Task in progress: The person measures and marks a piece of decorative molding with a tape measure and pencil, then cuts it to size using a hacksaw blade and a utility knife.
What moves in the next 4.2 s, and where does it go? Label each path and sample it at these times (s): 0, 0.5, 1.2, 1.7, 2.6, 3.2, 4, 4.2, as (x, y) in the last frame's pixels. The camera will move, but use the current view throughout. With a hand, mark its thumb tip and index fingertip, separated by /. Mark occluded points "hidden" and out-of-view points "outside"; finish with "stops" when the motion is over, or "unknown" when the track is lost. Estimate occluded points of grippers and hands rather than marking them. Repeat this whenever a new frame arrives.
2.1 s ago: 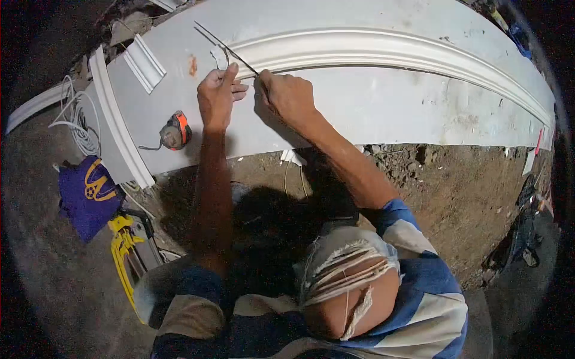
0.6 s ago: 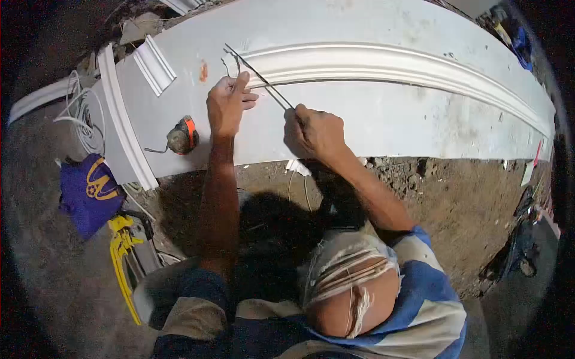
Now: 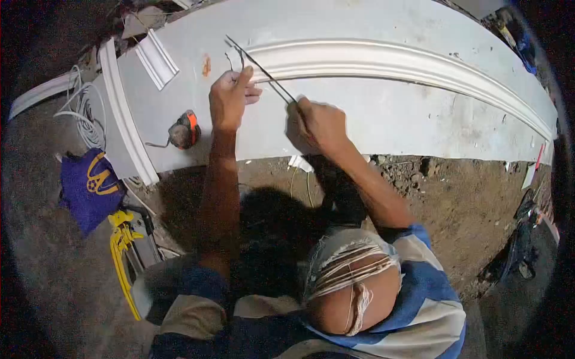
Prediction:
blue hacksaw blade: (263, 69) (249, 56) (249, 56) (264, 71) (253, 60) (250, 57) (266, 73) (253, 60)
right hand: (295, 111)/(300, 110) (282, 97)/(287, 93) (283, 100)/(290, 95) (299, 113)/(301, 109) (288, 101)/(292, 97) (283, 101)/(290, 98) (296, 113)/(303, 112) (287, 103)/(293, 101)

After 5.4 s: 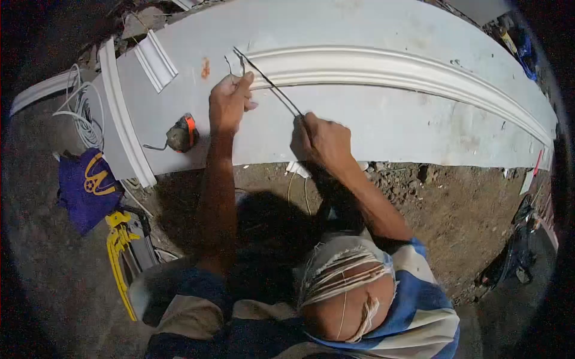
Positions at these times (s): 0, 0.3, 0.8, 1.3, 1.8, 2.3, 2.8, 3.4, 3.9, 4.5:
blue hacksaw blade: (269, 81) (272, 85) (255, 67) (251, 63) (259, 67) (242, 53) (241, 53) (245, 53) (254, 62) (418, 81)
long white decorative molding: (402, 68) (404, 69) (414, 73) (425, 74) (416, 67) (412, 65) (412, 67) (407, 66) (414, 68) (429, 73)
left hand: (250, 70)/(248, 83) (250, 72)/(248, 85) (250, 74)/(248, 84) (241, 66)/(250, 73) (243, 67)/(252, 76) (245, 67)/(254, 76) (244, 66)/(253, 75) (249, 67)/(256, 74) (244, 65)/(254, 69) (255, 74)/(204, 63)
right hand: (297, 118)/(303, 115) (301, 123)/(306, 120) (292, 109)/(299, 109) (288, 114)/(288, 95) (308, 124)/(292, 97) (292, 106)/(275, 82) (290, 106)/(272, 80) (297, 114)/(284, 89) (299, 120)/(289, 95) (388, 138)/(394, 129)

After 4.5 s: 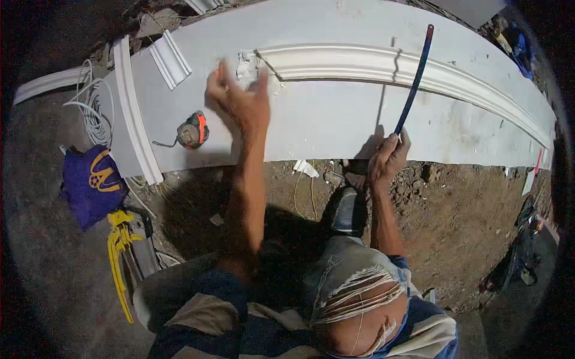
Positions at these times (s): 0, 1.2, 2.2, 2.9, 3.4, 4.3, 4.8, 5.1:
blue hacksaw blade: (418, 81) (447, 95) (483, 1) hidden hidden (554, 178) hidden (550, 158)
orange and black tape measure: (192, 132) (191, 124) hidden hidden hidden (548, 146) stops
left hand: (268, 72)/(221, 60) (204, 116)/(182, 118) outside/(438, 311) unknown
right hand: (392, 135)/(397, 128) (412, 133)/(412, 129) (473, 279)/(443, 276) unknown

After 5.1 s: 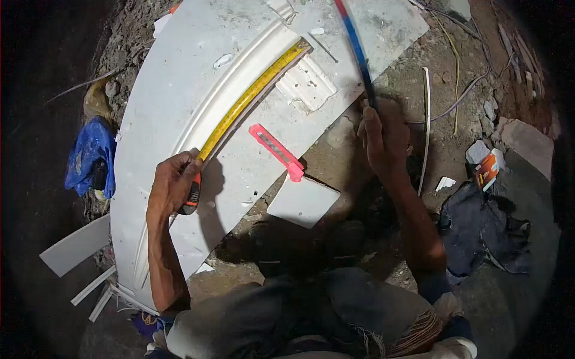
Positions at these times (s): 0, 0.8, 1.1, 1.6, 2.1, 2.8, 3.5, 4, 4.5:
blue hacksaw blade: (357, 49) (313, 81) (312, 83) (310, 86) (310, 85) (310, 85) (309, 83) (308, 83) (321, 86)
right hand: (370, 111)/(367, 111) (341, 119)/(342, 111) (339, 120)/(340, 113) (333, 122)/(336, 117) (333, 122)/(334, 114) (335, 121)/(336, 116) (333, 118)/(336, 115) (333, 119)/(335, 115) (342, 119)/(345, 118)

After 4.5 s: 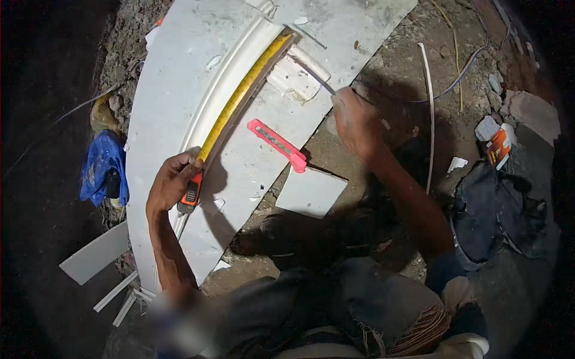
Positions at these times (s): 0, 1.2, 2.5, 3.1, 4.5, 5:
blue hacksaw blade: (312, 74) (443, 151) (276, 49) stops
orange and black tape measure: (190, 192) (158, 183) stops
long white decorative molding: (190, 146) (177, 206) (182, 176) stops
left hand: (201, 161)/(202, 170) (231, 146)/(198, 116) (274, 64)/(242, 39) stops
right hand: (337, 105)/(340, 103) (438, 208)/(425, 190) (296, 111)/(297, 93) (297, 109)/(298, 90) (300, 106)/(296, 88) (301, 103)/(298, 83)

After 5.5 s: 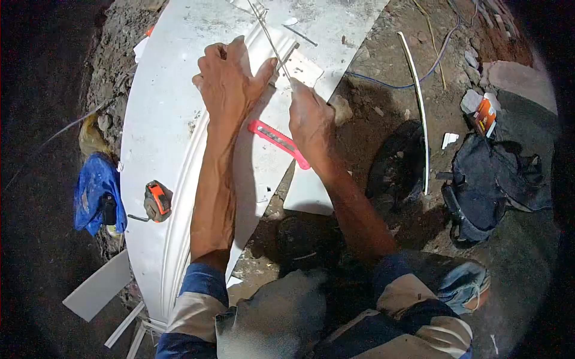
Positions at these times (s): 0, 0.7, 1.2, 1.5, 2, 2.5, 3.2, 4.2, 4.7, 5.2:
left hand: (272, 66)/(239, 40) (274, 83)/(242, 39) stops
right hand: (300, 99)/(295, 82) (299, 94)/(295, 80) (294, 90)/(291, 75) (293, 91)/(290, 76) (299, 101)/(298, 90) (295, 96)/(293, 79) (293, 92)/(291, 81) (294, 90)/(293, 86) (297, 97)/(297, 93) (292, 91)/(293, 87)

